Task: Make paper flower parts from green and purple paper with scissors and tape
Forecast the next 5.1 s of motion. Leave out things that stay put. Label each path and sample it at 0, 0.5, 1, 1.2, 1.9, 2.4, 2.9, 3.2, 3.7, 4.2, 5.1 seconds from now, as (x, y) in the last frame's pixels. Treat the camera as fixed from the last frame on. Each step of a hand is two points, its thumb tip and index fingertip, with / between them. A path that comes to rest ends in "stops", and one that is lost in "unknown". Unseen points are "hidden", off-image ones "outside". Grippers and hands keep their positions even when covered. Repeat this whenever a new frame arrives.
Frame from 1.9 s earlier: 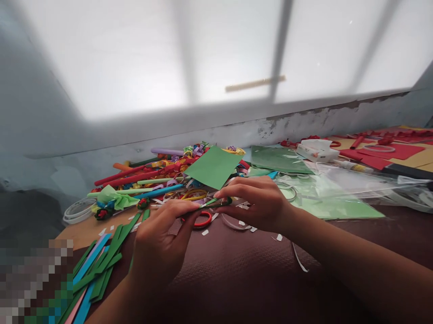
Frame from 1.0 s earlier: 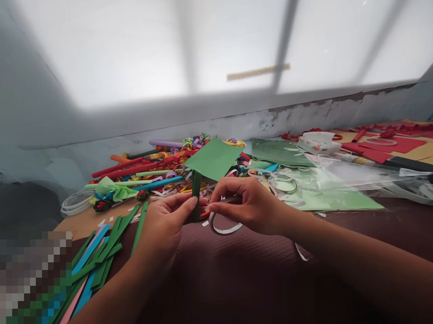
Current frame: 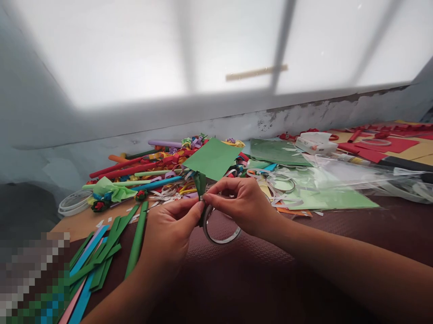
folded green paper strip: (201, 195) (199, 196) (202, 196) (202, 195) (204, 202) (203, 206) (204, 208) (194, 200) (189, 196) (183, 207) (195, 195)
white tape roll: (222, 222) (223, 219) (225, 213) (226, 210) hidden hidden hidden (234, 204) (219, 216) (217, 237) (217, 237)
left hand: (212, 201)/(209, 198) (202, 199)/(205, 197) (207, 193)/(195, 191) (204, 193)/(188, 189) (209, 206)/(213, 206) (210, 206)/(217, 206) (207, 209)/(212, 217) (198, 191)/(199, 202) (191, 187)/(186, 191) (202, 196)/(199, 197) (197, 191)/(201, 192)
right hand: (197, 204)/(206, 199) (196, 206)/(203, 200) (201, 198)/(204, 195) (201, 197)/(205, 195) (210, 205)/(209, 207) (213, 207)/(209, 207) (213, 209)/(211, 210) (218, 199)/(216, 205) (213, 201)/(194, 184) (202, 195)/(214, 191) (204, 208)/(205, 201)

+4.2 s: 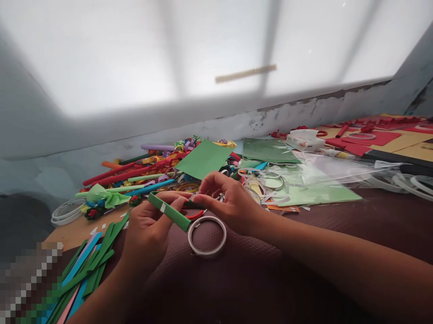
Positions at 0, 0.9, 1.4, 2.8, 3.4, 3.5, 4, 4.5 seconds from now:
folded green paper strip: (170, 212) (183, 200) (181, 209) (175, 202) (176, 203) (177, 202) (185, 201) (189, 188)
left hand: (188, 200)/(187, 201) (184, 195)/(189, 196) (193, 198)/(197, 211) (183, 200)/(193, 202) (187, 197)/(192, 200) (188, 196)/(191, 198) (183, 196)/(174, 191) (191, 198)/(193, 202)
right hand: (188, 199)/(202, 193) (191, 211)/(191, 204) (196, 215)/(191, 220) (191, 203)/(182, 198) (193, 202)/(185, 200) (190, 205)/(187, 196) (204, 190)/(196, 189) (207, 186)/(196, 181)

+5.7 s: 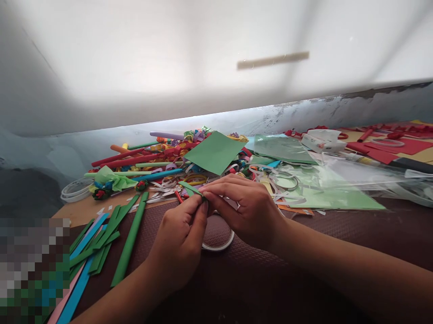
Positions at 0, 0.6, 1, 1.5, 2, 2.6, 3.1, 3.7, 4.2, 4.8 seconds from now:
folded green paper strip: (200, 194) (200, 195) (200, 192) (195, 186) (197, 193) (200, 192) (205, 193) (196, 192) (204, 187) (197, 192)
left hand: (212, 201)/(216, 215) (211, 204)/(222, 207) (211, 201)/(223, 201) (205, 194)/(216, 202) (205, 202)/(208, 220) (208, 204)/(208, 222) (203, 204)/(212, 211) (177, 170)/(182, 167) (214, 197)/(218, 195) (206, 202)/(211, 207)
right hand: (207, 194)/(198, 198) (208, 195)/(201, 198) (208, 195)/(201, 197) (210, 197)/(196, 194) (209, 198)/(199, 198) (209, 196)/(205, 199) (220, 179)/(209, 164) (209, 193)/(211, 193) (210, 192)/(200, 192) (209, 196)/(199, 197)

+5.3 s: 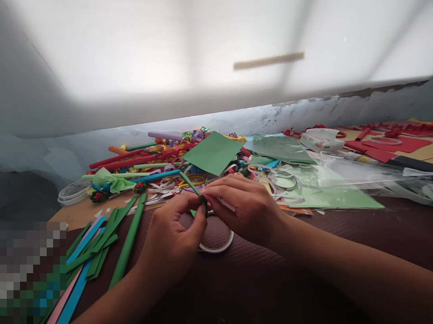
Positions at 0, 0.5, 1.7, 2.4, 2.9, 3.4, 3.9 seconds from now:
folded green paper strip: (198, 193) (185, 172) (218, 186) (208, 189) (204, 191) (199, 185) (201, 192)
left hand: (205, 205)/(213, 206) (185, 185)/(191, 182) (212, 205)/(214, 213) (199, 200)/(200, 188) (191, 199)/(198, 193) (177, 181)/(176, 160) (185, 191)/(174, 161)
right hand: (207, 198)/(200, 203) (227, 185)/(219, 183) (212, 174)/(200, 171) (214, 192)/(223, 185) (216, 191)/(213, 193) (216, 184)/(216, 185) (213, 192)/(213, 194)

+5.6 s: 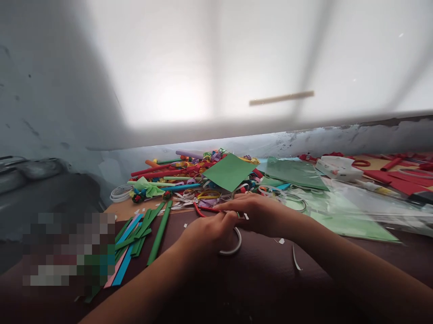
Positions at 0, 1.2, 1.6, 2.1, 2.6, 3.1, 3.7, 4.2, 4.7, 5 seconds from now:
folded green paper strip: (240, 215) (222, 191) (249, 173) (246, 205) (244, 206) (245, 205) (245, 208) (248, 207) (250, 203) (247, 207)
rolled green paper tube: (160, 232) (162, 236) (223, 183) (203, 206) (203, 205) (199, 204) (195, 209) (194, 212) (208, 207) (208, 207)
right hand: (230, 223)/(215, 212) (231, 193)/(228, 190) (262, 170)/(253, 175) (255, 201)/(252, 204) (253, 201)/(251, 204) (255, 206)/(251, 205) (248, 212)/(245, 205) (246, 209)/(245, 206) (252, 202)/(252, 203) (251, 208)/(250, 205)

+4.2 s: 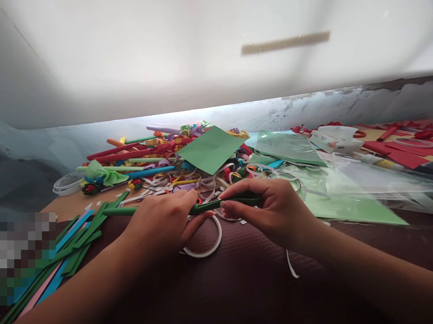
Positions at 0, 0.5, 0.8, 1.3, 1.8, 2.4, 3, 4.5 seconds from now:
folded green paper strip: (225, 202) (223, 202) (220, 206) (217, 207) (218, 200) (220, 194) (226, 203) (229, 200)
rolled green paper tube: (152, 211) (168, 205) (169, 203) (161, 205) (158, 203) (154, 202) (153, 208) (160, 209)
left hand: (209, 211)/(191, 210) (218, 216)/(197, 217) (212, 214)/(196, 217) (208, 213)/(199, 212) unknown
right hand: (221, 206)/(220, 202) (226, 202)/(228, 200) (226, 207)/(225, 203) (224, 208)/(219, 205) (226, 234)/(235, 209) (222, 201)/(225, 205) (217, 216)/(215, 209) (217, 206)/(221, 206)

